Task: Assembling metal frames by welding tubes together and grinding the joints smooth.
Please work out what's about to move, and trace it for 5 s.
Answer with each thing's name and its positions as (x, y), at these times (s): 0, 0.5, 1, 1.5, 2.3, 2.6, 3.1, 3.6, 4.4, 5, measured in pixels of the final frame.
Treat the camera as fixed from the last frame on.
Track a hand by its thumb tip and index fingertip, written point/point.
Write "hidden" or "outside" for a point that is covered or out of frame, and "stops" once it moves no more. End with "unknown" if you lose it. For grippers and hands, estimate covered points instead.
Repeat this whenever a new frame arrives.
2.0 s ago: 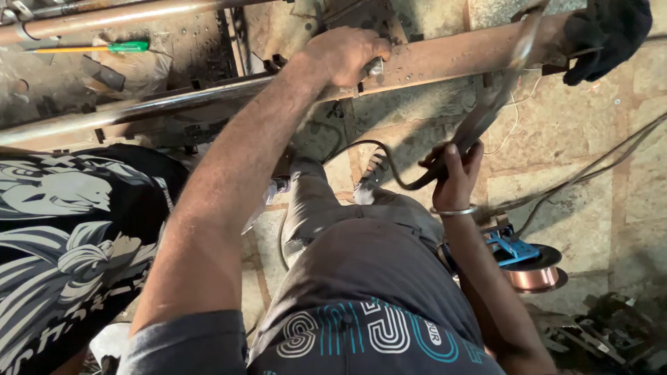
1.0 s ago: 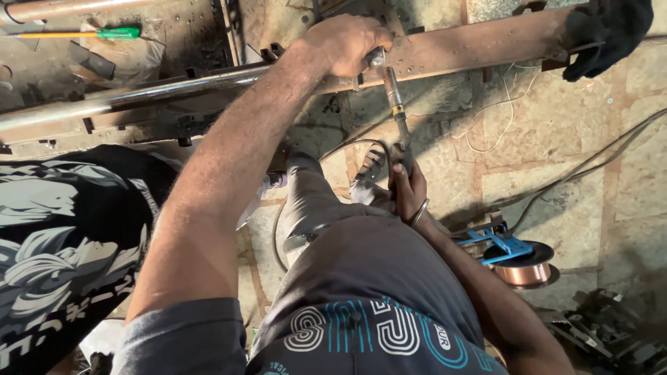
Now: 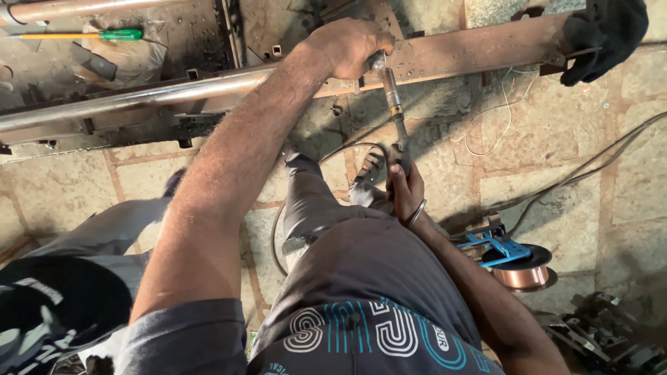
MIG welding torch: (400, 135) (399, 134) (400, 135) (409, 134) (468, 134) (463, 127) (425, 133) (414, 131) (420, 127) (420, 109)
long steel tube: (156, 96) (155, 99) (157, 99) (160, 96) (154, 92) (153, 80) (153, 87) (154, 86) (135, 89) (135, 57)
left hand: (369, 70)/(388, 48) (366, 69)/(388, 49) (358, 66)/(392, 41) (361, 68)/(391, 49) (293, 85)/(283, 54) (284, 82)/(266, 59) (269, 77)/(259, 59) (271, 76)/(259, 60) (266, 79)/(259, 65) (282, 59)/(281, 39)
right hand: (396, 163)/(391, 170) (396, 163)/(391, 168) (395, 163)/(390, 166) (403, 164)/(399, 165) (462, 153)/(445, 142) (456, 148)/(441, 142) (423, 162)/(423, 166) (412, 160)/(416, 166) (420, 158)/(422, 162) unknown

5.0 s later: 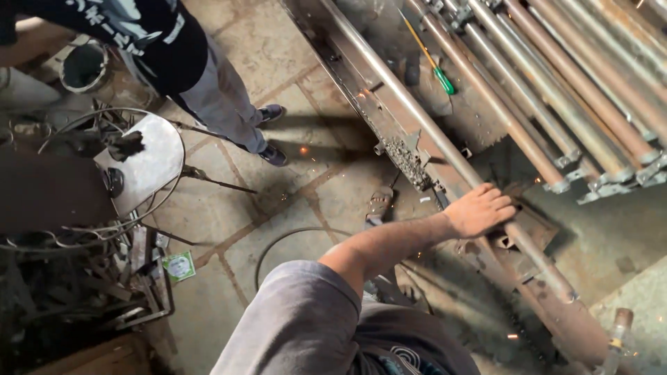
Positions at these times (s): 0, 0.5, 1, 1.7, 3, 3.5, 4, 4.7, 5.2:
MIG welding torch: (545, 347) (549, 337) (525, 340) (471, 310) (488, 336) (502, 336) (494, 314) (489, 313) (480, 305)
long steel tube: (422, 120) (401, 98) (408, 121) (404, 127) hidden hidden hidden (383, 77) (370, 61)
left hand: (498, 219)/(512, 210) (487, 205)/(491, 199) (471, 209)/(479, 195) (461, 215)/(469, 201) unknown

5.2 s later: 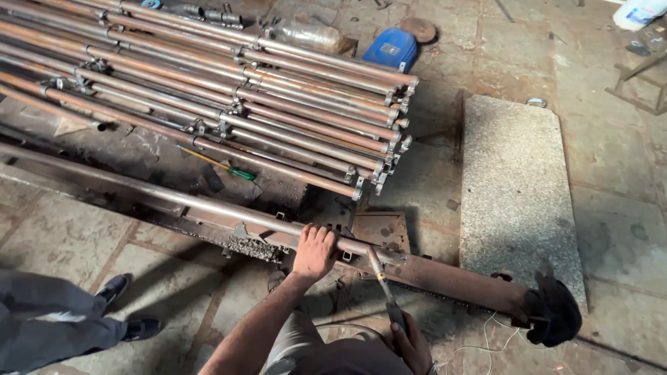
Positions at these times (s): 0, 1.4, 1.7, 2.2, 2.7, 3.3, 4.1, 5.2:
MIG welding torch: (392, 304) (405, 333) (466, 333) (446, 316) (442, 311) (445, 307) (472, 254) (435, 246)
long steel tube: (172, 196) (238, 250) (233, 247) (234, 241) (234, 235) (238, 231) (210, 182) (234, 211)
left hand: (338, 251)/(333, 236) (333, 271)/(324, 258) (332, 272)/(323, 260) (327, 272)/(318, 262) (317, 258)/(311, 248) (325, 258)/(321, 238) (315, 306)/(304, 284) (369, 250)/(352, 237)
right hand: (395, 320)/(396, 311) (410, 355)/(427, 340) (450, 355)/(453, 354) (433, 344)/(434, 339) (435, 343)/(437, 335) (438, 328)/(440, 323) (473, 229)/(485, 225) (410, 340)/(420, 335)

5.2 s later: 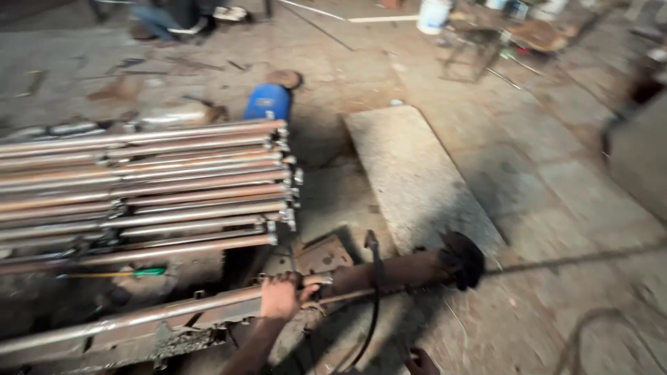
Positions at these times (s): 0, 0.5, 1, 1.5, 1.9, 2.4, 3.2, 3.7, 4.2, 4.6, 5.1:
long steel tube: (156, 314) (232, 301) (256, 296) (263, 294) (266, 297) (262, 303) (242, 297) (242, 297) (242, 297) outside outside
left hand: (316, 286)/(296, 281) (323, 291)/(298, 279) (331, 287)/(302, 271) (331, 285)/(305, 271) (338, 287)/(325, 279) (335, 295)/(329, 280) (312, 310)/(303, 287) (312, 327)/(301, 302) (311, 334)/(298, 317) (198, 349)/(178, 334) (53, 354)/(55, 356)
right hand: (401, 356)/(409, 346) (380, 340)/(387, 333) (387, 354)/(394, 348) (384, 353)/(392, 346) (381, 361)/(388, 356) (381, 371)/(387, 364) (380, 359)/(383, 353) (365, 339)/(364, 342) (369, 304)/(364, 308) (322, 305)/(316, 306) (149, 252)/(150, 251)

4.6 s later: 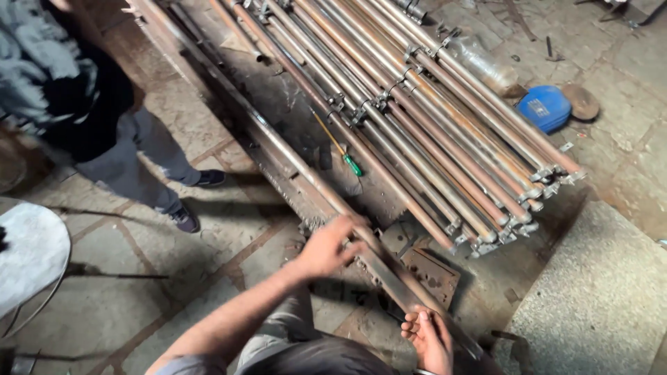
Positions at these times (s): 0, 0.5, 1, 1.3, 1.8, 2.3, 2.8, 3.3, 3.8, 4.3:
long steel tube: (281, 148) (164, 71) (164, 71) (164, 71) (164, 71) (164, 71) (164, 71) (164, 71) (267, 128) (276, 152)
bunch of metal clamps: hidden (362, 22) (362, 22) (361, 30) (367, 28) (386, 36) (363, 161) (356, 155) (349, 148) (349, 148)
single metal ring clamp: hidden hidden hidden hidden hidden hidden hidden hidden (373, 199) (403, 287)
left hand: (362, 244)/(362, 219) (266, 109)/(264, 111) (258, 125)/(240, 121) (258, 130)/(238, 124) (256, 133)/(241, 123) (254, 144)/(241, 133) (246, 67)/(234, 55) (227, 142)/(221, 125) (315, 187)/(324, 170) (332, 221)/(335, 206)
right hand: (427, 314)/(420, 306) (385, 131)/(384, 131) (382, 31)/(389, 30) (364, 36)/(378, 32) (369, 42)/(380, 30) (388, 46)/(399, 42) (353, 165)/(373, 160) (321, 159)/(333, 150) (362, 200)/(384, 193) (395, 292)/(413, 286)

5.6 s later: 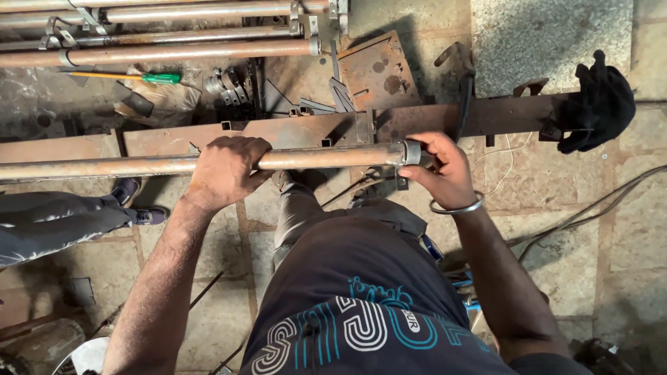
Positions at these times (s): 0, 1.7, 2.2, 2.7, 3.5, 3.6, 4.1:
long steel tube: (167, 166) (142, 155) (297, 132) (198, 125) (107, 148) (105, 145) (84, 147)
single metal ring clamp: (411, 154) (277, 80) hidden hidden hidden hidden hidden
left hand: (272, 170)/(265, 153) (252, 164)/(249, 144) (301, 127)/(305, 105) (289, 135)/(291, 100) (278, 139)/(264, 114) (278, 135)/(263, 112) (280, 131)/(264, 107)
right hand: (404, 172)/(411, 143) (252, 108)/(255, 92) (370, 136)/(389, 123) (377, 147)/(390, 140) (374, 195)/(384, 185) (374, 188)/(382, 177) (438, 146)/(428, 147)

